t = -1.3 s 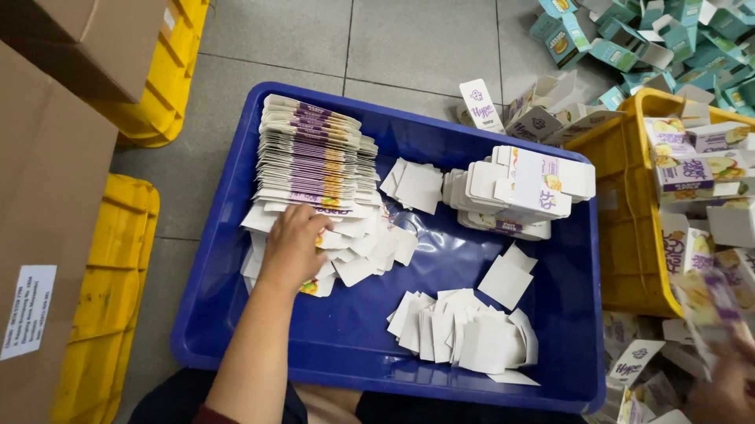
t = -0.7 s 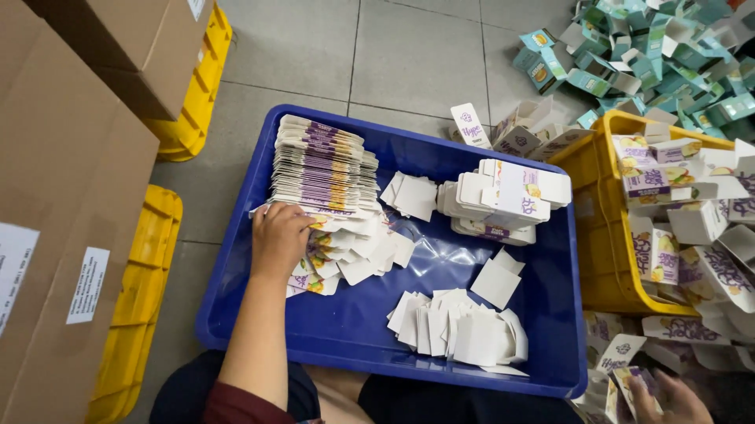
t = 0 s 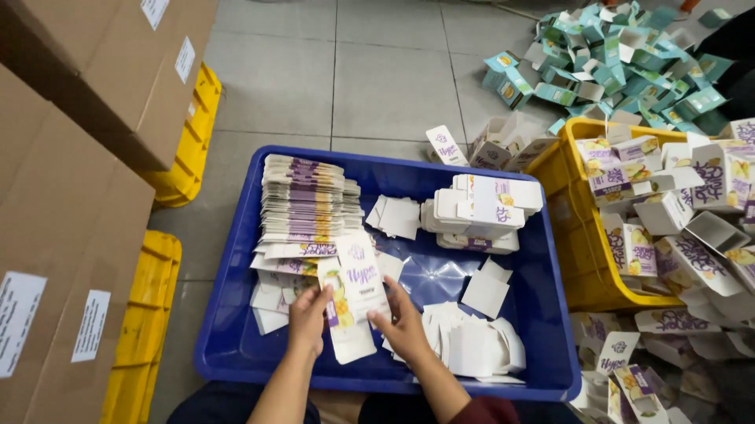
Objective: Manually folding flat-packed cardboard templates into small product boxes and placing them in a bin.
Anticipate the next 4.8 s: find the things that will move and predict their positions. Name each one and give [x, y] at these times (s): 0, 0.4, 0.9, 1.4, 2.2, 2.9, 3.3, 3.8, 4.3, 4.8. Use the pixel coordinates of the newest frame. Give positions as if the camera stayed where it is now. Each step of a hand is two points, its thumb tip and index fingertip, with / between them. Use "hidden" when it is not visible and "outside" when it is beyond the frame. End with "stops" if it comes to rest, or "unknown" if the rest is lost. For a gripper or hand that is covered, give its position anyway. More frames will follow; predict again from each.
white and purple fruit-print carton: [353, 294] [373, 285] [381, 292] [384, 288] [380, 301] [375, 301] [378, 303] [376, 315] [376, 322] [373, 324]
left hand: [331, 287]/[334, 285] [361, 282]/[349, 261] [377, 304]/[367, 267] [369, 292]/[361, 258] [377, 301]/[364, 265] [374, 299]/[362, 268] [373, 302]/[371, 274] [374, 302]/[379, 283] [376, 309]/[385, 279] [376, 305]/[382, 275]
right hand: [369, 314]/[384, 278] [368, 315]/[387, 274] [378, 312]/[373, 300] [398, 291]/[417, 253] [394, 305]/[393, 270] [389, 309]/[389, 284] [392, 309]/[390, 283] [407, 294]/[423, 280] [410, 293]/[401, 295] [411, 292]/[400, 274]

